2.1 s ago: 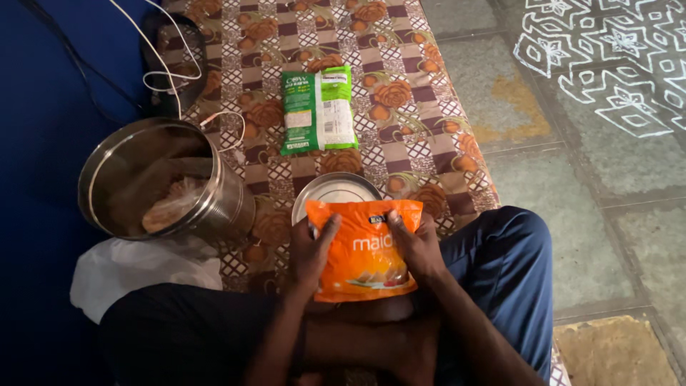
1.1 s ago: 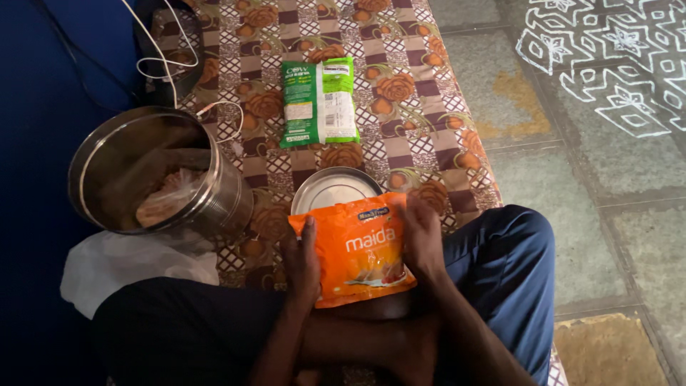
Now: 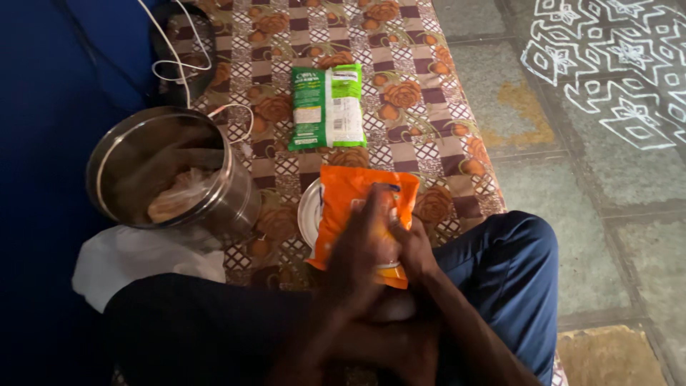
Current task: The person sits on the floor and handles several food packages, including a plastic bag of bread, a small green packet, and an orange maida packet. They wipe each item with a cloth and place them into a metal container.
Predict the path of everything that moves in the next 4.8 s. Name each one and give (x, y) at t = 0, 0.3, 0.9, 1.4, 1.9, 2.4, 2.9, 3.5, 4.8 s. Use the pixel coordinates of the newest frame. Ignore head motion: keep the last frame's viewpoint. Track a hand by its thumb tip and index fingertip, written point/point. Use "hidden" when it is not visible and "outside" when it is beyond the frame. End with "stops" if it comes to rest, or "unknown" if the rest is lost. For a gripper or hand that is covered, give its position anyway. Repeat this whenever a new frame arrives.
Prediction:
orange maida flour packet: (362, 225) (369, 221) (365, 225) (365, 234) (368, 221) (338, 217) (334, 227) (314, 242) (335, 250)
left hand: (387, 244)/(368, 195) (435, 243)/(416, 192) (307, 213)/(348, 211) (316, 217)/(355, 207) (352, 271)/(345, 215) (249, 279)/(256, 213) (304, 223)/(347, 209) (248, 274)/(265, 210) (298, 234)/(331, 222)
right hand: (391, 224)/(382, 215) (402, 236)/(397, 222) (405, 204)/(395, 201) (308, 258)/(315, 194) (286, 216)/(296, 156) (249, 282)/(256, 212) (322, 207)/(329, 151) (253, 278)/(265, 210) (392, 216)/(379, 206)

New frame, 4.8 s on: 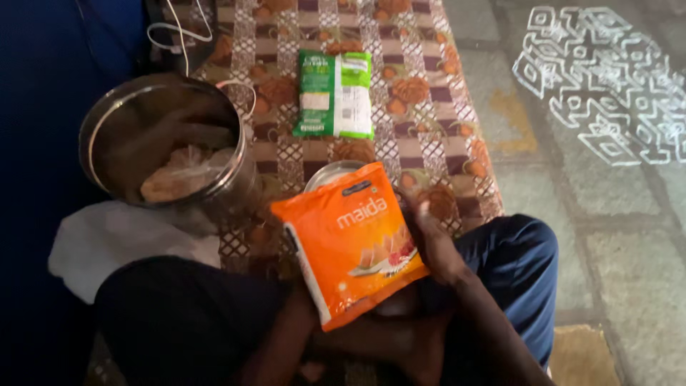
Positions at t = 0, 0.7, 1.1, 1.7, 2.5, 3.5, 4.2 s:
orange maida flour packet: (356, 243) (414, 238) (415, 243) (419, 237) (431, 238) (425, 236) (402, 251)
left hand: (319, 224)/(353, 214) (379, 214)/(375, 198) (500, 257)/(484, 204) (483, 246)/(478, 192) (512, 274)/(512, 220) (517, 280)/(516, 225) (449, 187)/(433, 155)
right hand: (415, 212)/(397, 201) (431, 226)/(398, 231) (424, 232)/(390, 238) (432, 230)/(397, 233) (442, 224)/(406, 225) (438, 217)/(405, 219) (416, 227)/(383, 229)

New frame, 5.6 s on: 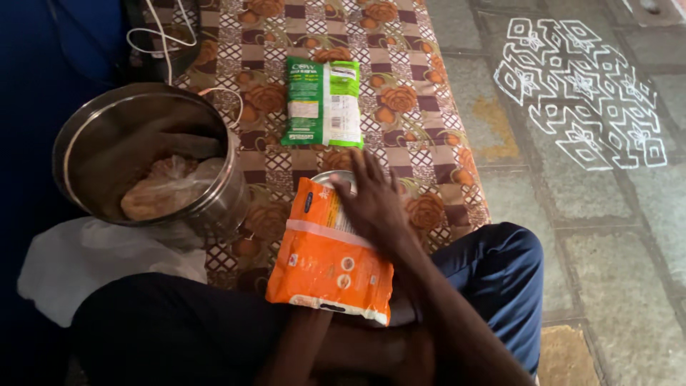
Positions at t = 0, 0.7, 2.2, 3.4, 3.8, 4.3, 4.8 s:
orange maida flour packet: hidden hidden hidden (336, 265) (326, 255) (340, 252) (351, 238)
right hand: (331, 182)/(354, 148) (287, 242)/(317, 183) (292, 259)/(312, 198) (263, 289)/(296, 221) (342, 260)/(367, 210) (378, 250)/(367, 242) (397, 193)/(385, 204)

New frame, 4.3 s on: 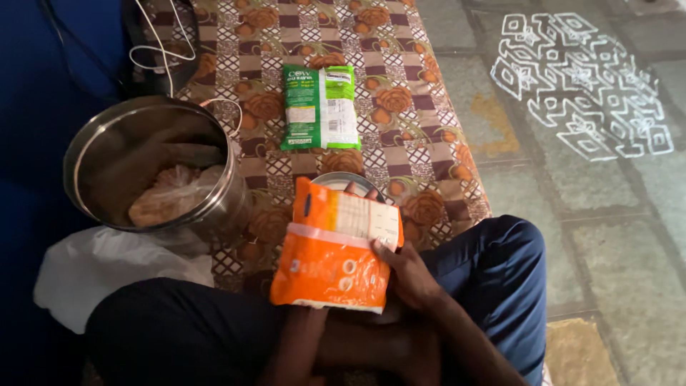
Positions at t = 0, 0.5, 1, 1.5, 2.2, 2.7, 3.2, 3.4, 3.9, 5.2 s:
orange maida flour packet: (339, 247) (351, 233) (347, 229) (343, 227) (338, 230) (338, 231) (343, 227) (348, 231) (345, 233) (348, 218)
left hand: (306, 216)/(340, 197) (313, 193)/(322, 198) (295, 190)/(294, 215) (299, 197)/(287, 202) (291, 190)/(287, 184) (356, 232)/(334, 196) (333, 229)/(327, 192) (336, 233)/(331, 197) (340, 224)/(328, 192) (312, 200)/(302, 180)
right hand: (377, 244)/(366, 236) (393, 187)/(382, 198) (384, 181)/(383, 188) (321, 237)/(327, 195) (340, 233)/(360, 191) (345, 240)/(362, 197) (336, 232)/(349, 199) (315, 243)/(333, 206) (339, 228)/(346, 192) (387, 206)/(390, 187)

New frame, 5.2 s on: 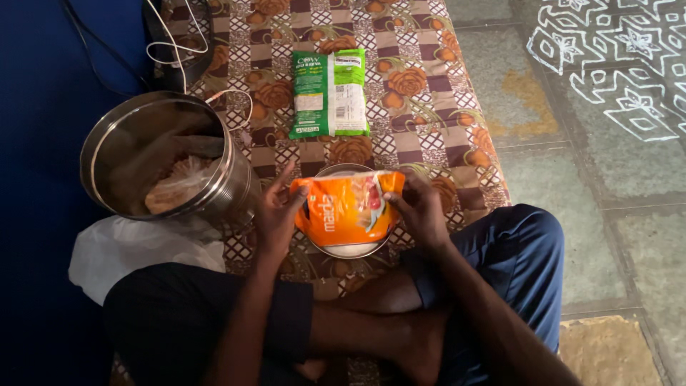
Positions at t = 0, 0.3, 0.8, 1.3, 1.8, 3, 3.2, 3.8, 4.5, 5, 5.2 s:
orange maida flour packet: (345, 208) (346, 205) (348, 197) (348, 198) (349, 197) (342, 196) (354, 191) (354, 192) (358, 197) (353, 190) (349, 189)
left hand: (307, 189)/(300, 170) (328, 205)/(315, 203) (291, 182)/(293, 174) (342, 230)/(331, 190) (350, 233)/(325, 195) (345, 234)/(322, 196) (356, 218)/(338, 186) (376, 182)/(365, 154) (417, 197)/(404, 163) (391, 183)/(373, 154) (384, 181)/(366, 153)
right hand: (386, 195)/(391, 176) (374, 216)/(390, 170) (397, 189)/(403, 159) (340, 210)/(354, 174) (355, 160)/(385, 138) (355, 200)/(383, 161) (363, 216)/(382, 175) (364, 223)/(380, 180) (365, 238)/(372, 201) (361, 240)/(371, 187) (358, 241)/(369, 185)

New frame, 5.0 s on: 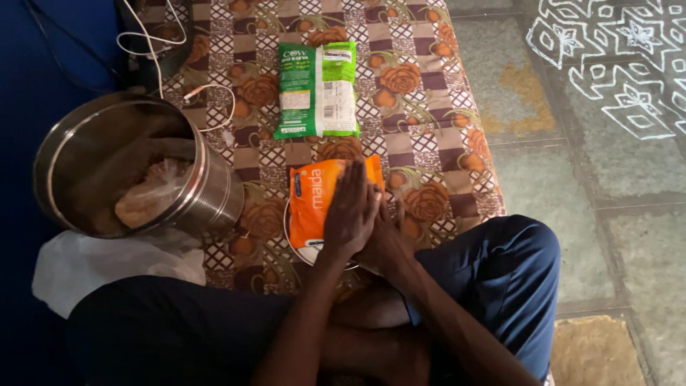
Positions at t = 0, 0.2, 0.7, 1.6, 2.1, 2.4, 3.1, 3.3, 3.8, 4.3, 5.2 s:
orange maida flour packet: (337, 200) (333, 199) (335, 199) (331, 205) (332, 205) (328, 204) (327, 200) (323, 174) (327, 245) (332, 240) (330, 238)
left hand: (378, 195)/(358, 163) (370, 192)/(351, 161) (325, 181)/(298, 156) (304, 226)/(297, 181) (299, 193)/(273, 179) (297, 191)/(287, 187) (280, 184)/(284, 183) (257, 180)/(257, 173) (322, 244)/(316, 205) (324, 267)/(305, 199) (324, 264)/(306, 197)
right hand: (345, 252)/(357, 196) (341, 253)/(354, 194) (336, 258)/(360, 191) (294, 215)/(313, 171) (377, 200)/(394, 174) (359, 202)/(362, 181) (367, 191)/(363, 180) (375, 190)/(369, 174) (364, 237)/(354, 216) (326, 237)/(351, 193) (337, 244)/(358, 196)

